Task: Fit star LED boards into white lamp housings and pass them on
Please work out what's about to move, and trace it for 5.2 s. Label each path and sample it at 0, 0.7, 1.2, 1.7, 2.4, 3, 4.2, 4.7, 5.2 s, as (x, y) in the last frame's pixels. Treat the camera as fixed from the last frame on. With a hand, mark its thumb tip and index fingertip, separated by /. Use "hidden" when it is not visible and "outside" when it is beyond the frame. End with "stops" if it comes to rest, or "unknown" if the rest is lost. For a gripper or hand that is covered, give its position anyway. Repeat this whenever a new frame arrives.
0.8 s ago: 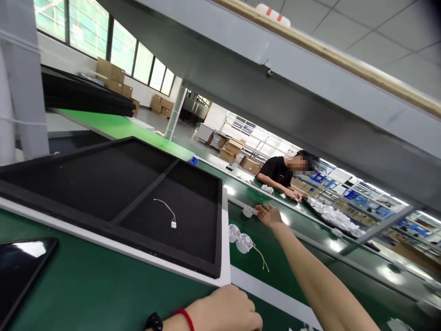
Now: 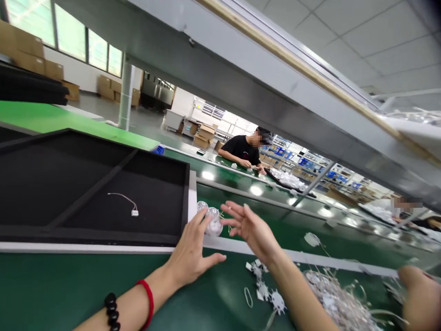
white round lamp housing: (214, 226) (172, 304) (177, 313) (189, 311) (188, 306) (189, 303) (197, 306) (198, 310) (213, 327)
star LED board with wire: hidden hidden (281, 276) (242, 328) (223, 290) (218, 297) (226, 290) (220, 303) (217, 296)
left hand: (219, 253)/(214, 217) (210, 295)/(212, 272) (211, 305)/(209, 301) outside/(227, 319) (216, 308)/(226, 289) (217, 306)/(228, 285) (209, 280)/(215, 271) (209, 288)/(207, 277) (210, 288)/(209, 285)
right hand: (240, 202)/(226, 202) (273, 256)/(266, 247) (267, 267)/(266, 273) (249, 292)/(248, 303) (236, 288)/(232, 280) (230, 294)/(221, 295) (231, 290)/(232, 310) (226, 302)/(223, 316) (223, 295)/(218, 305)

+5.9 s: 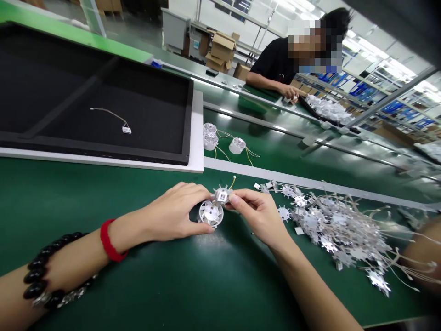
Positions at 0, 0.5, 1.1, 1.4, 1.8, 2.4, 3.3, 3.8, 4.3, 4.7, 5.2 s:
white round lamp housing: (211, 213) (211, 217) (210, 222) (210, 223) (209, 226) (206, 237) (204, 243) (203, 244) (203, 244) (203, 243) (204, 238)
star LED board with wire: (222, 195) (226, 194) (223, 199) (224, 199) (226, 198) (215, 234) (206, 242) (204, 243) (204, 242) (205, 240) (203, 236)
left hand: (214, 229)/(214, 205) (211, 230)/(219, 203) (210, 236)/(224, 215) (208, 239)/(224, 216) (207, 245)/(219, 221) (207, 259)/(217, 238) (200, 267)/(212, 243) (200, 275)/(209, 246) (201, 270)/(212, 244) (201, 267)/(210, 241) (199, 255)/(218, 233)
right hand: (228, 196)/(222, 200) (229, 194)/(223, 197) (228, 199)/(224, 203) (228, 199)/(226, 206) (230, 197)/(228, 204) (216, 232)/(228, 240) (210, 238)/(224, 243) (209, 237)/(220, 245) (218, 225)/(221, 235) (218, 221)/(221, 231) (221, 221)/(221, 232)

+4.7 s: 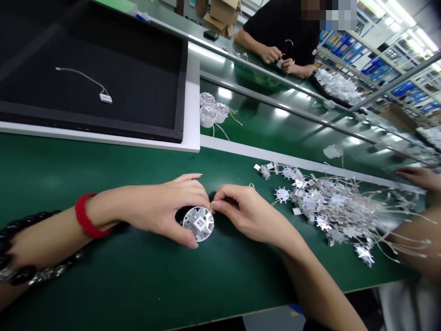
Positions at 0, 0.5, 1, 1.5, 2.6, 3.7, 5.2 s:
white round lamp housing: (198, 224) (197, 219) (204, 196) (203, 196) (203, 191) (206, 183) (204, 190)
star LED board with wire: (200, 222) (198, 218) (204, 194) (204, 188) (204, 183) (207, 171) (204, 180)
left hand: (195, 248)/(205, 222) (194, 236)/(214, 214) (199, 203)/(215, 187) (210, 209)/(212, 180) (209, 202)/(217, 183) (213, 188)/(221, 163) (215, 202)/(220, 177)
right hand: (214, 203)/(217, 212) (217, 203)/(217, 213) (221, 200)/(226, 213) (220, 199)/(217, 203) (228, 193)/(223, 200) (225, 194)/(221, 187) (226, 186)/(223, 193)

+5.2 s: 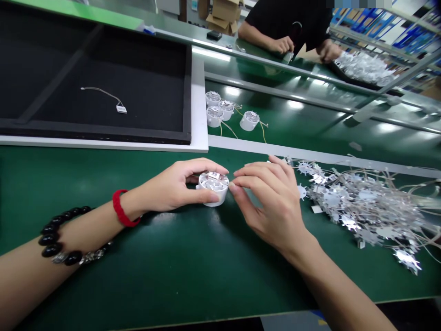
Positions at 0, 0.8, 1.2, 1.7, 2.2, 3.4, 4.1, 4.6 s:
white round lamp housing: (213, 188) (214, 187) (216, 190) (211, 183) (209, 184) (224, 175) (223, 178) (226, 182)
star LED board with wire: (213, 179) (214, 178) (215, 179) (211, 180) (209, 183) (219, 191) (216, 189) (217, 195)
left hand: (224, 200)/(229, 176) (224, 196)/(229, 175) (223, 200)/(232, 176) (216, 196)/(226, 180) (214, 196)/(220, 173) (210, 195)/(228, 189) (216, 197)/(220, 199) (222, 200)/(230, 188)
right hand: (235, 184)/(232, 191) (235, 180)/(236, 192) (238, 184)/(239, 196) (230, 190)/(226, 190) (231, 188)/(226, 192) (241, 192)/(233, 197) (237, 199)/(235, 205) (237, 193)/(241, 203)

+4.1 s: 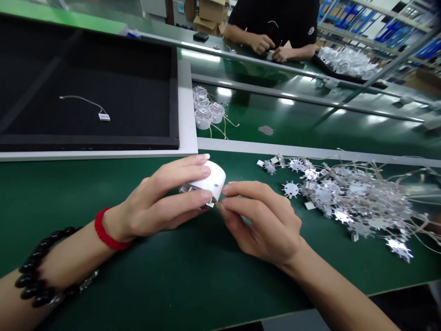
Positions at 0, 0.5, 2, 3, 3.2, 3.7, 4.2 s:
white round lamp housing: (209, 183) (211, 188) (209, 188) (203, 180) (208, 182) (214, 163) (204, 122)
star LED board with wire: (202, 196) (202, 202) (209, 176) (203, 177) (208, 180) (215, 160) hidden
left hand: (203, 203)/(205, 206) (209, 206)/(213, 195) (208, 196)/(213, 166) (197, 188)/(207, 161) (195, 191)/(207, 160) (191, 179)/(201, 155) (193, 188)/(209, 169)
right hand: (224, 205)/(220, 212) (223, 199)/(227, 209) (216, 197)/(217, 180) (206, 199)/(203, 165) (208, 198)/(201, 164) (213, 173)/(211, 146) (198, 133)/(203, 114)

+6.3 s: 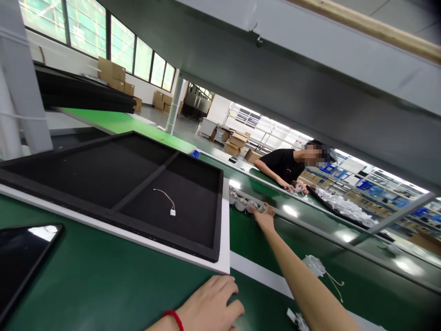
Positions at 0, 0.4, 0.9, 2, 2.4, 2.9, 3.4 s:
white round lamp housing: (314, 266) (314, 266) hidden (242, 241) (258, 233) (250, 233) (240, 226)
left hand: (235, 329)/(237, 313) (236, 325)/(237, 312) (229, 323)/(239, 314) (232, 327)/(244, 300) outside/(242, 308) (232, 330)/(240, 309) (231, 330)/(238, 312)
right hand: (252, 208)/(257, 203) (234, 210)/(237, 205) (258, 227)/(260, 221) (233, 249)/(238, 236) (253, 238)/(255, 241) (261, 233)/(261, 228) (244, 232)/(246, 227)

